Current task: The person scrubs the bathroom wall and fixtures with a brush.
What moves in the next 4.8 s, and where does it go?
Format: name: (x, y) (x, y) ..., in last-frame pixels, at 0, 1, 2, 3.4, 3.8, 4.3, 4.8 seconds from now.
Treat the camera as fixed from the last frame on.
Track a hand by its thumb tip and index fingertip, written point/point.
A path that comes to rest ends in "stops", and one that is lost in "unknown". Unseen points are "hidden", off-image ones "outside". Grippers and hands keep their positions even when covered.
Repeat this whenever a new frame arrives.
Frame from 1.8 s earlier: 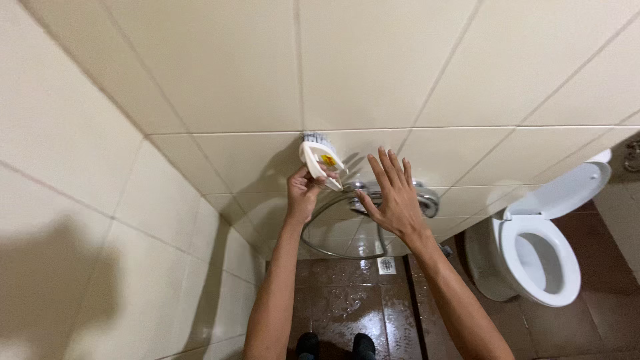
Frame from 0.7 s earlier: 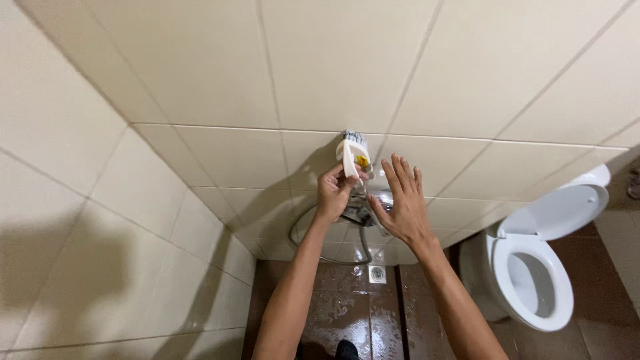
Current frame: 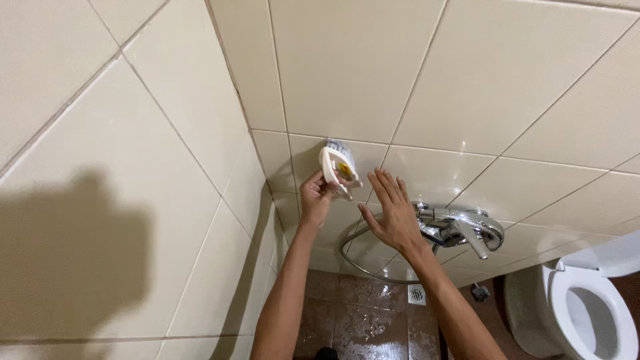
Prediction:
white scrub brush: (339, 167) (423, 167) (451, 197) (390, 275) (438, 264) (475, 241) (470, 232)
left hand: (338, 178)/(339, 170) (428, 184)/(430, 177) (447, 205)/(446, 179) (379, 281)/(376, 263) (423, 265)/(422, 252) (460, 256)/(468, 245) (454, 247)/(462, 236)
right hand: (359, 207)/(370, 173) (453, 214)/(476, 181) (479, 219)/(493, 192) (417, 283)/(417, 269) (454, 278)/(461, 258) (493, 265)/(496, 248) (486, 256)/(489, 243)

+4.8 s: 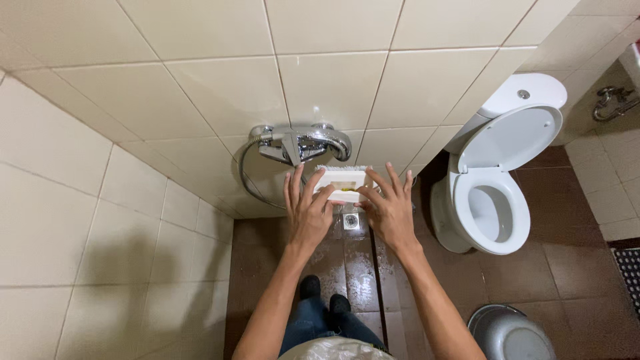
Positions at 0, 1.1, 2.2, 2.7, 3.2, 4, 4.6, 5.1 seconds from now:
white scrub brush: (342, 184) (329, 127) (407, 78) (352, 74) (276, 74) (336, 68) (414, 70) (379, 74)
left hand: (329, 201)/(333, 190) (313, 145)/(315, 139) (393, 97)/(396, 85) (334, 93)/(337, 79) (260, 96)/(260, 84) (324, 90)/(324, 75) (397, 89)/(403, 77) (361, 93)/(366, 82)
right hand: (360, 205)/(361, 192) (338, 153)/(339, 141) (422, 100)/(425, 88) (366, 98)/(364, 88) (287, 100)/(286, 89) (349, 90)/(349, 78) (427, 91)/(429, 79) (393, 94)/(394, 83)

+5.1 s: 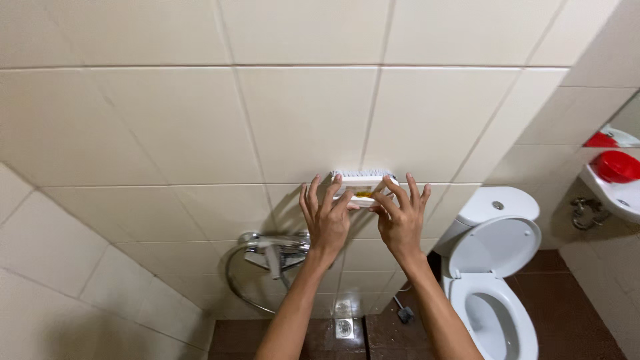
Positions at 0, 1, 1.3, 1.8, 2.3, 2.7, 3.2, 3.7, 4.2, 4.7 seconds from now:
white scrub brush: (361, 188) (233, 193) (252, 190) (323, 190) (401, 193) (417, 200) (348, 201) (270, 209) (256, 210) (289, 206)
left hand: (345, 205)/(349, 195) (222, 214)/(218, 204) (241, 211)/(238, 202) (311, 206)/(310, 198) (390, 211)/(389, 203) (405, 221)/(410, 209) (331, 220)/(335, 209) (254, 227)/(256, 220) (242, 229)/(242, 223) (278, 223)/(278, 215)
right hand: (375, 205)/(374, 197) (240, 214)/(238, 204) (259, 211)/(256, 203) (335, 205)/(333, 198) (416, 212)/(415, 204) (437, 221)/(434, 212) (363, 218)/(359, 211) (286, 228)/(280, 219) (267, 229)/(264, 219) (303, 223)/(299, 215)

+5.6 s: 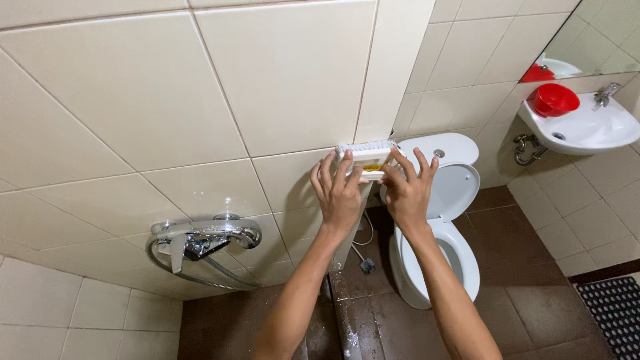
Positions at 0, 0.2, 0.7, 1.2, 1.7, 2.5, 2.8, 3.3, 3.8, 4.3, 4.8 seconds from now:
white scrub brush: (367, 161) (368, 166) (314, 164) (236, 167) (175, 185) (180, 183) (213, 172) (305, 161) (350, 181) (301, 214) (281, 231)
left hand: (355, 179)/(358, 169) (359, 185)/(359, 175) (301, 182)/(305, 173) (223, 186)/(222, 178) (162, 207)/(160, 199) (169, 208)/(165, 199) (206, 196)/(200, 187) (294, 183)/(292, 173) (341, 202)/(340, 192) (289, 234)/(292, 226) (271, 251)/(272, 243)
right hand: (387, 178)/(384, 169) (386, 186)/(384, 175) (330, 181)/(326, 173) (255, 181)/(247, 175) (193, 203)/(186, 197) (200, 203)/(193, 195) (234, 190)/(228, 183) (324, 180)/(319, 169) (367, 202)/(364, 192) (315, 229)/(310, 223) (295, 249)/(288, 241)

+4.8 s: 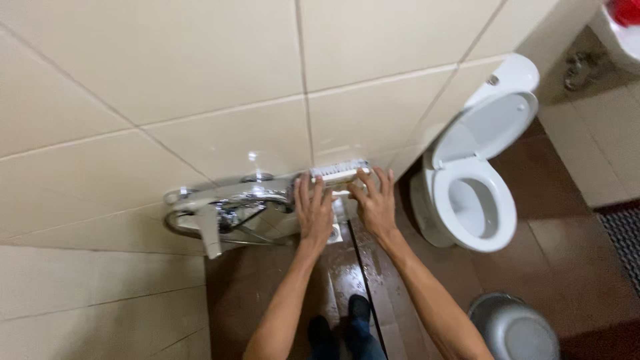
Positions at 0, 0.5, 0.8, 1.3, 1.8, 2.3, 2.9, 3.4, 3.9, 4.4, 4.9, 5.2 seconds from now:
white scrub brush: (340, 177) (373, 179) (398, 175) (379, 183) (323, 197) (321, 201) (369, 194) (343, 194) (304, 204) (310, 205) (350, 204) (356, 203)
left hand: (328, 197)/(329, 189) (366, 201)/(364, 193) (386, 198)/(387, 188) (365, 204)/(367, 194) (316, 215)/(313, 207) (310, 222)/(310, 212) (350, 216)/(359, 202) (327, 219)/(331, 207) (287, 229)/(293, 217) (298, 225)/(301, 216) (333, 222)/(340, 213) (340, 221)/(345, 215)
right hand: (356, 195)/(350, 188) (391, 198)/(386, 188) (415, 195)/(409, 183) (396, 198)/(391, 190) (340, 212)/(333, 205) (339, 219)/(329, 210) (387, 210)/(377, 200) (360, 210)/(352, 201) (322, 214)/(312, 209) (324, 219)/(317, 211) (365, 216)/(359, 208) (366, 215)/(361, 208)

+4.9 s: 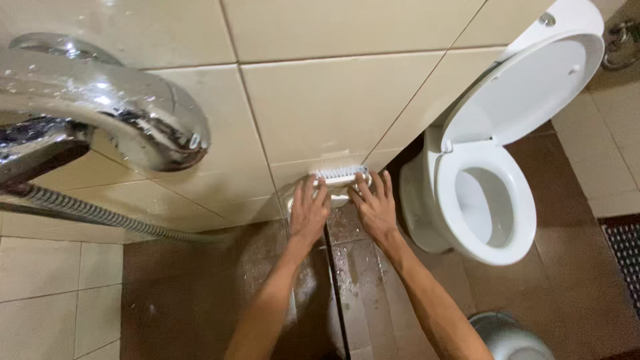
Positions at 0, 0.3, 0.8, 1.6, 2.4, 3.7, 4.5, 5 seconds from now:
white scrub brush: (340, 181) (348, 180) (283, 170) (227, 173) (237, 168) (257, 194) (260, 196) (263, 199)
left hand: (312, 206)/(323, 194) (323, 206)/(330, 197) (249, 197)/(266, 181) (216, 185)/(205, 171) (219, 199)/(219, 180) (246, 210)/(245, 202) (248, 212)/(252, 206) (249, 214)/(253, 207)
right hand: (361, 200)/(352, 188) (362, 200)/(355, 188) (300, 189)/(291, 180) (255, 187)/(238, 183) (265, 191)/(250, 178) (275, 208)/(265, 200) (266, 208)/(268, 200) (276, 202)/(280, 193)

